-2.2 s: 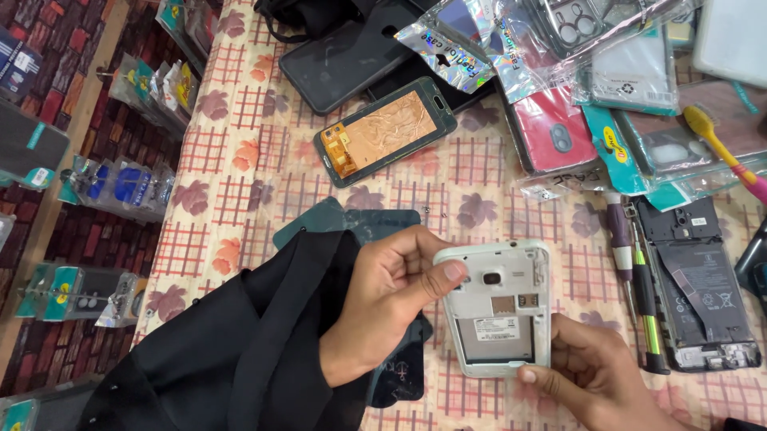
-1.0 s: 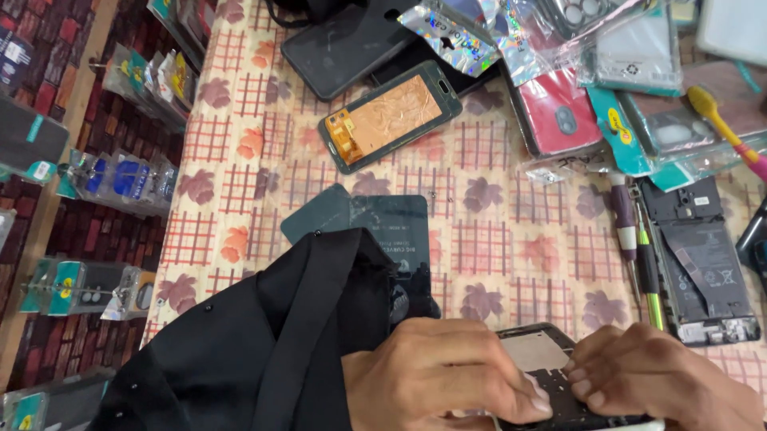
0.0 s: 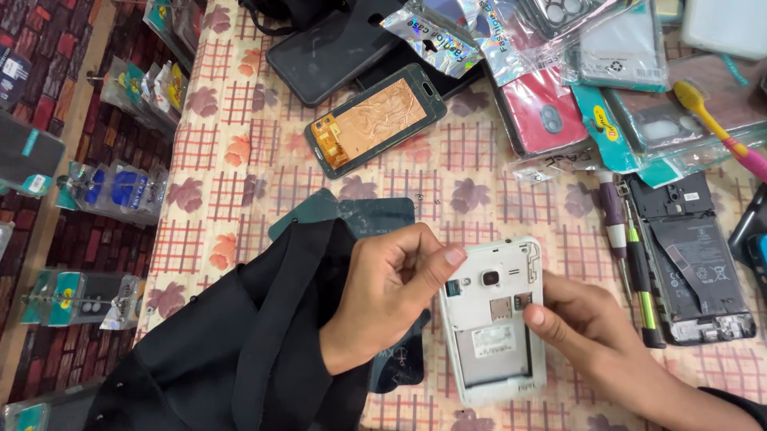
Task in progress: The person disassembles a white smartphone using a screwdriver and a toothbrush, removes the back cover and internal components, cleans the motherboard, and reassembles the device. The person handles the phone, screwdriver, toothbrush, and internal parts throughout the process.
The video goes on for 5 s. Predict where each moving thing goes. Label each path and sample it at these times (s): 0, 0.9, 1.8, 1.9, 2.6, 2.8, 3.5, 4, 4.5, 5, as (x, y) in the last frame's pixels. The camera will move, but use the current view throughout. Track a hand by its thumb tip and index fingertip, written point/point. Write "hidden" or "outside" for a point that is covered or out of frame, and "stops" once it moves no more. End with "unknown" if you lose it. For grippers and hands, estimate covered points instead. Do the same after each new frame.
white smartphone body: (491, 321) (528, 341) (515, 326) (513, 329) (555, 338) (567, 345) (531, 360) (590, 369) (539, 355) (520, 351)
left hand: (457, 255)/(440, 285) (481, 422)/(501, 416) (495, 401)/(487, 400) (490, 396)/(483, 400) (437, 380)/(480, 398) (446, 373)/(490, 397) (477, 396)/(502, 401) (513, 392)/(505, 358) (507, 388)/(507, 363) (501, 360)/(473, 357)
right hand: (531, 317)/(508, 300) (587, 413)/(568, 402) (554, 416)/(545, 413) (549, 413)/(540, 413) (598, 396)/(582, 381) (596, 408)/(591, 385) (554, 417)/(570, 408) (607, 359)/(599, 335) (594, 328)/(579, 334) (579, 297)/(552, 286)

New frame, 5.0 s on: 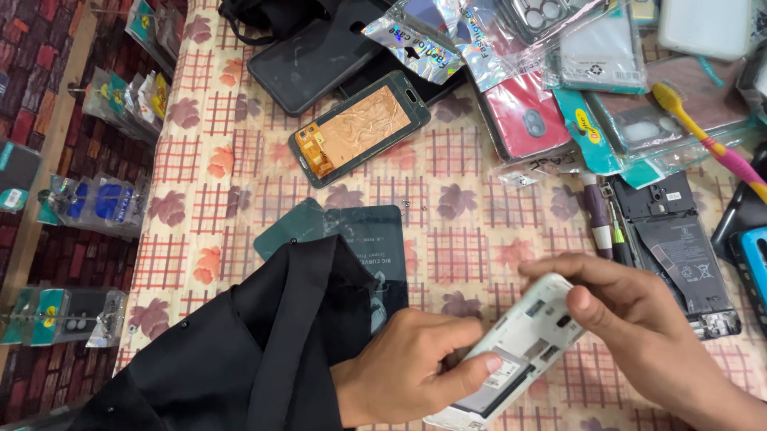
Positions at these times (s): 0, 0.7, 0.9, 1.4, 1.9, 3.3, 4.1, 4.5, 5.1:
white smartphone body: (513, 354) (520, 340) (505, 295) (509, 287) (494, 377) (519, 410) (476, 333) (467, 354) (477, 358)
left hand: (494, 364)/(466, 362) (490, 355)/(473, 349) (478, 323)/(480, 310) (492, 342)/(496, 313) (467, 326)/(506, 332) (528, 403)/(511, 383) (480, 291)/(476, 284) (472, 282)/(470, 287) (487, 292)/(475, 296)
right hand: (569, 298)/(542, 287) (575, 300)/(554, 281) (563, 315)/(530, 285) (545, 326)/(526, 303) (573, 361)/(535, 301) (536, 416)/(550, 386) (503, 326)/(522, 289) (483, 287)/(493, 294) (497, 300)/(515, 309)

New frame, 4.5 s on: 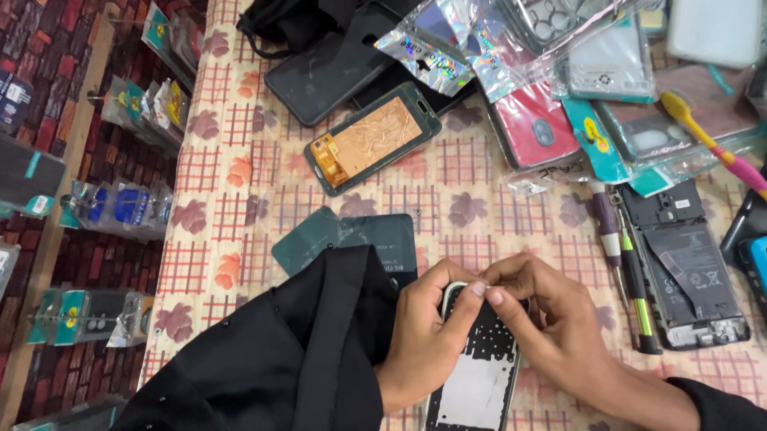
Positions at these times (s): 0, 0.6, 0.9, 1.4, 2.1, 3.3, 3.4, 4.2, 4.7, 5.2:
white smartphone body: (477, 359) (488, 363) (482, 346) (515, 357) (504, 290) (569, 294) (559, 294) (646, 249) (624, 257) (621, 255)
copper-backed phone display panel: (374, 138) (374, 138) (374, 138) (374, 138) (369, 127) (391, 220) (396, 274) (428, 300) (430, 302) (353, 303)
dark screen protector with white print: (380, 303) (380, 303) (380, 303) (380, 303) (380, 303) (380, 303) (380, 303) (380, 303) (396, 306) (335, 308)
left hand: (483, 287)/(479, 292) (498, 298)/(485, 302) (469, 269)/(478, 276) (474, 265)/(472, 236) (349, 179)/(320, 116) (350, 159)/(364, 164) (385, 179)/(396, 178) (390, 352)/(463, 282) (407, 327)/(439, 295) (342, 304)/(374, 287)
right hand: (493, 292)/(503, 299) (507, 305)/(525, 314) (543, 285)/(512, 283) (567, 349)/(552, 312) (527, 284)/(530, 230) (611, 252)/(596, 225) (596, 252)/(584, 224) (717, 196)/(678, 197) (688, 197)/(656, 193) (674, 195)/(646, 181)

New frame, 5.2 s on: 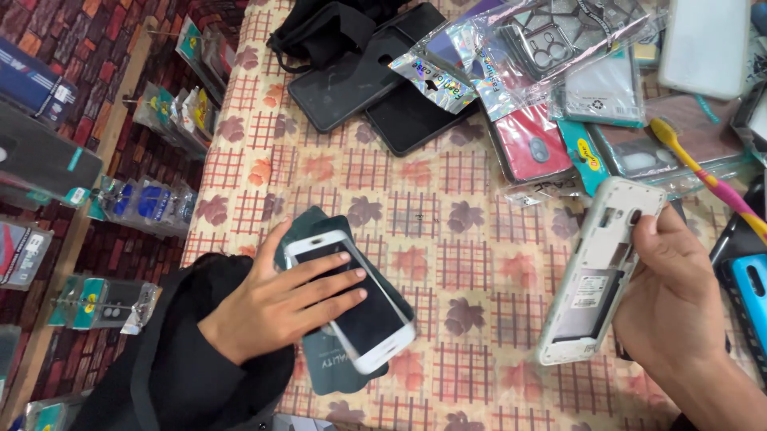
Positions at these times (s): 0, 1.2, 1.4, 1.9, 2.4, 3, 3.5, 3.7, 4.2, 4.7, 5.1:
white smartphone body: (599, 272) (563, 333) (555, 330) (540, 326) (528, 325) stops
copper-backed phone display panel: (350, 302) (517, 311) (513, 311) (505, 314) (504, 318) (506, 314) (505, 314) (503, 311) (499, 316) (487, 330) (482, 325)
dark screen protector with white print: (333, 305) (322, 258) stops
left hand: (339, 303)/(370, 288) (492, 298)/(512, 259) (490, 295)/(512, 259) (487, 281)/(516, 266) (490, 279)/(512, 263) (483, 272)/(510, 263) (487, 273)/(511, 259) (489, 284)/(501, 235) (483, 288)/(499, 269) (487, 289)/(500, 254) (480, 283)/(483, 278)
right hand: (646, 218)/(623, 205) (600, 299)/(610, 277) (592, 296)/(601, 275) (574, 298)/(579, 260) (560, 295)/(567, 259) (555, 303)/(576, 270) (552, 301)/(581, 257) (552, 297)/(579, 253) (557, 294)/(579, 247) (563, 290)/(577, 245) (556, 284)/(561, 242)

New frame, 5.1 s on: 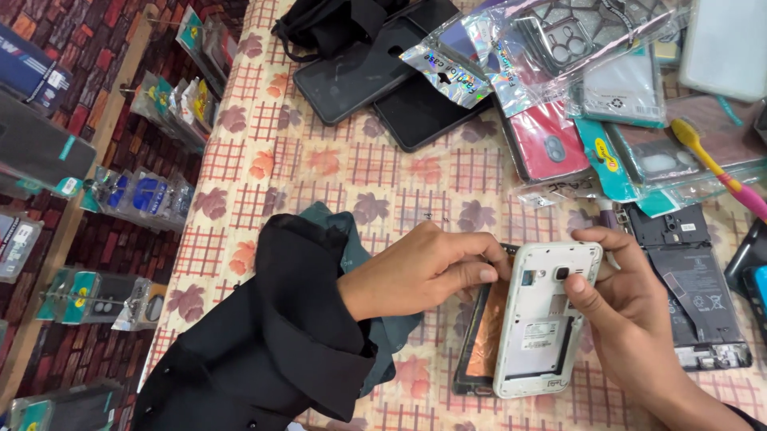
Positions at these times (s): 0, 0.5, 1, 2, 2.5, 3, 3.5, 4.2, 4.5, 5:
white smartphone body: (545, 318) (541, 327) (538, 335) (546, 330) (539, 327) (536, 327) (546, 333) (549, 327) (551, 329) (549, 337)
copper-backed phone display panel: (497, 320) (513, 326) (516, 324) (521, 323) (520, 322) (523, 324) (523, 327) (515, 318) (513, 317) (518, 330)
left hand: (498, 276)/(501, 271) (494, 285)/(497, 273) (499, 287)/(508, 283) (496, 292)/(508, 278) (498, 282)/(506, 245) (498, 280)/(523, 247) (503, 291)/(526, 242) (501, 297)/(509, 270) (505, 295)/(509, 270) (504, 300)/(506, 291)
right hand: (573, 280)/(579, 236) (566, 290)/(570, 246) (559, 309)/(588, 262) (564, 301)/(593, 253) (555, 295)/(574, 248) (554, 293)/(576, 244) (574, 299)/(585, 259) (587, 293)/(595, 255) stops

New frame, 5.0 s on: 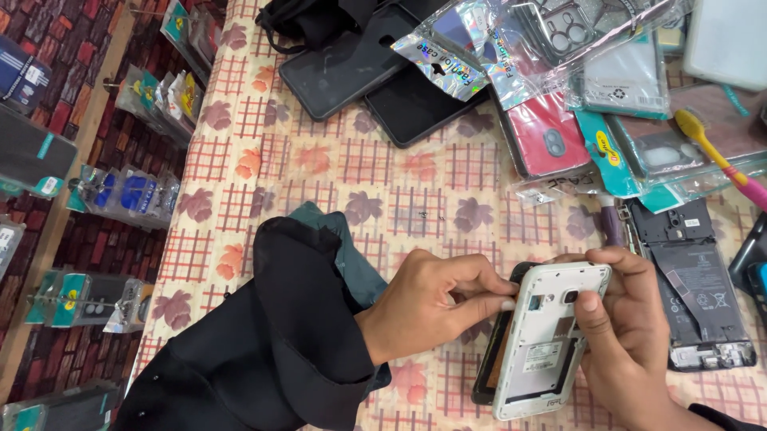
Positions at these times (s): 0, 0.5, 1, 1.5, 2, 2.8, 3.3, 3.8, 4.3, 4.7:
white smartphone body: (549, 340) (548, 345) (543, 346) (547, 345) (547, 342) (544, 344) (557, 332) (550, 331) (544, 314) (519, 279)
copper-backed phone display panel: (518, 334) (516, 334) (514, 334) (514, 335) (514, 332) (515, 333) (529, 325) (542, 329) (541, 314) (516, 280)
left hand: (503, 304)/(505, 294) (506, 300)/(512, 283) (506, 309)/(506, 283) (502, 304)/(511, 285) (499, 295)/(507, 282) (495, 296)/(502, 290) (506, 305)/(518, 282) (516, 313)/(503, 250) (507, 300)/(512, 263) (490, 281)/(485, 243)
right hand: (587, 295)/(594, 256) (574, 301)/(587, 264) (561, 315)/(586, 265) (562, 316)/(588, 267) (557, 314)/(583, 263) (549, 315)/(574, 264) (564, 307)/(601, 259) (561, 315)/(604, 255) (563, 322)/(626, 249) (530, 325)/(539, 271)

